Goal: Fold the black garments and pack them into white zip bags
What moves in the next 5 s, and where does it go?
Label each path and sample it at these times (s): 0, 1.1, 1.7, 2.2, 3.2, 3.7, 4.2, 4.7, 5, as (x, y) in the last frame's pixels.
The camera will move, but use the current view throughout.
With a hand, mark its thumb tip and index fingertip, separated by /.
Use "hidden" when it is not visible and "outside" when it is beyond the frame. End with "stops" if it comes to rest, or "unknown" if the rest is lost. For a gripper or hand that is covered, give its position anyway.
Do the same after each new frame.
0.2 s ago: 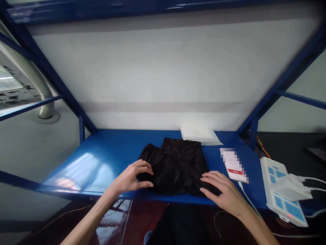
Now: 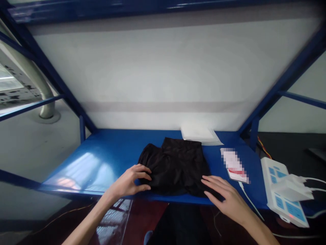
black garment: (176, 167) (172, 160) (166, 158) (172, 158) (177, 160) (181, 159) (188, 156) (188, 157) (187, 159)
left hand: (151, 187)/(152, 181) (144, 156)/(141, 153) (143, 158)/(141, 161) (150, 149)/(150, 146) (164, 156)/(160, 151) (166, 153)/(167, 150) (203, 173)/(203, 160) (193, 170)/(194, 156) (180, 170)/(180, 157)
right hand: (207, 192)/(201, 181) (201, 162)/(200, 159) (169, 166)/(165, 157) (192, 164)/(189, 153) (199, 168)/(197, 156) (201, 166)/(199, 155) (209, 164)/(206, 158) (206, 165)/(204, 153) (189, 171)/(186, 158)

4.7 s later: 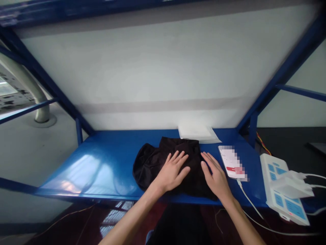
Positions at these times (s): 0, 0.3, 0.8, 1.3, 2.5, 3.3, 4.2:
black garment: (184, 157) (183, 158) (183, 158) (183, 158) (186, 164) (190, 165) (183, 159)
white zip bag: (197, 133) (197, 133) (197, 133) (197, 132) (168, 150) stops
left hand: (189, 169)/(190, 155) (176, 170)/(177, 157) (180, 144)/(182, 139) (185, 140)/(188, 138) (163, 167)/(165, 166) (160, 163)/(165, 160) (166, 165)/(171, 155)
right hand: (203, 164)/(200, 152) (186, 171)/(182, 157) (186, 171)/(183, 158) (187, 171)/(183, 158) (189, 167)/(184, 158) (193, 169)/(188, 162) (188, 170)/(184, 159)

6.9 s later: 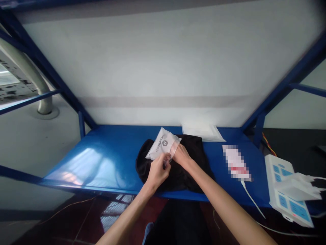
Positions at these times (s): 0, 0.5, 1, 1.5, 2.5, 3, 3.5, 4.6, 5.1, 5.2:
white zip bag: (164, 144) (164, 146) (164, 145) (172, 146) (174, 146) (174, 146) (173, 145) (168, 144) (170, 146) (170, 147)
left hand: (167, 164)/(171, 158) (167, 163)/(170, 158) (166, 163)/(169, 157) (167, 163)/(169, 157) (165, 161)/(167, 155) (163, 158)/(166, 154) (164, 156)/(164, 154) (156, 155)/(152, 151) (152, 154)/(153, 151) (158, 158)/(159, 147)
right hand: (170, 149)/(167, 147) (175, 159)/(168, 157) (171, 150)/(168, 148) (183, 155)/(177, 151) (182, 159)/(179, 154) (182, 164)/(179, 154) (181, 164)/(180, 153) (168, 156)/(169, 160) (193, 156)/(192, 158) (193, 157)/(190, 158)

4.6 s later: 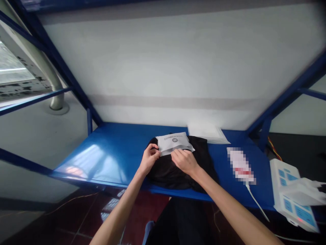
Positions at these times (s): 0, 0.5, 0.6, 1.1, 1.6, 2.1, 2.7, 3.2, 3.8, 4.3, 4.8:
black garment: hidden hidden hidden (187, 157) (187, 157) (187, 157) (188, 150) (189, 148) (190, 159) (187, 163) (185, 157)
white zip bag: (174, 143) (177, 145) (176, 145) (173, 142) (146, 130) stops
left hand: (162, 153)/(158, 149) (158, 152)/(159, 149) (164, 155)/(165, 145) (168, 148)/(180, 139) (146, 137)/(152, 128) (175, 162)/(175, 149) (172, 134)/(173, 130) (170, 136)/(174, 133) (166, 156)/(170, 151) (153, 173)/(156, 173) (156, 150)/(154, 151)
right hand: (173, 154)/(174, 158) (198, 155)/(196, 158) (198, 156)/(195, 157) (193, 164)/(194, 149) (191, 167)/(190, 154) (191, 165)/(191, 152) (204, 138)/(203, 136) (207, 142)/(203, 140) (207, 166)/(201, 160) (212, 187)/(205, 181) (207, 160)/(209, 161)

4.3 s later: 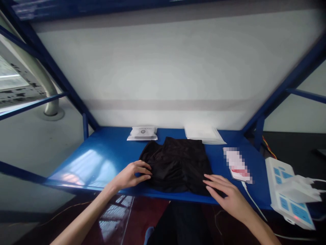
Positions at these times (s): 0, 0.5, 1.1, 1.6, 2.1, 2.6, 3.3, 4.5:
black garment: (178, 167) (178, 161) (171, 158) (170, 155) (185, 158) (180, 159) (194, 153) (188, 157)
left hand: (150, 177)/(153, 177) (153, 153)/(151, 154) (144, 154)/(141, 155) (149, 146)/(150, 144) (188, 167)/(186, 157) (167, 152)/(163, 147) (194, 151)/(193, 142) (178, 153)/(177, 147)
right hand: (209, 189)/(203, 183) (204, 161)/(206, 162) (180, 164)/(175, 153) (175, 165)/(172, 154) (199, 164)/(196, 155) (202, 164)/(200, 153) (213, 167)/(210, 157) (192, 164)/(188, 155)

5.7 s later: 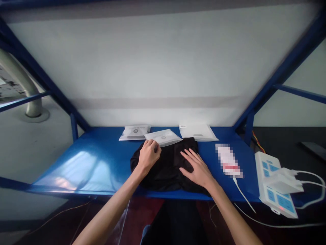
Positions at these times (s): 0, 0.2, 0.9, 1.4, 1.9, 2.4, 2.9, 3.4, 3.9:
black garment: (181, 158) (181, 158) (181, 157) (191, 160) (197, 164) (169, 162) (164, 150) hidden hidden
left hand: (157, 146)/(158, 149) (155, 152)/(158, 151) (154, 153)/(160, 149) (153, 152)/(159, 149) (155, 155)/(160, 146) (159, 156)/(165, 149) (157, 156)/(161, 153) (157, 154)/(160, 150) (156, 155)/(160, 151)
right hand: (182, 168)/(181, 153) (183, 165)/(180, 154) (187, 167)/(182, 155) (190, 160)/(187, 154) (197, 163)/(194, 152) (175, 169)/(168, 158) (165, 152)/(166, 144) (173, 158)/(170, 146) (167, 153)/(167, 142)

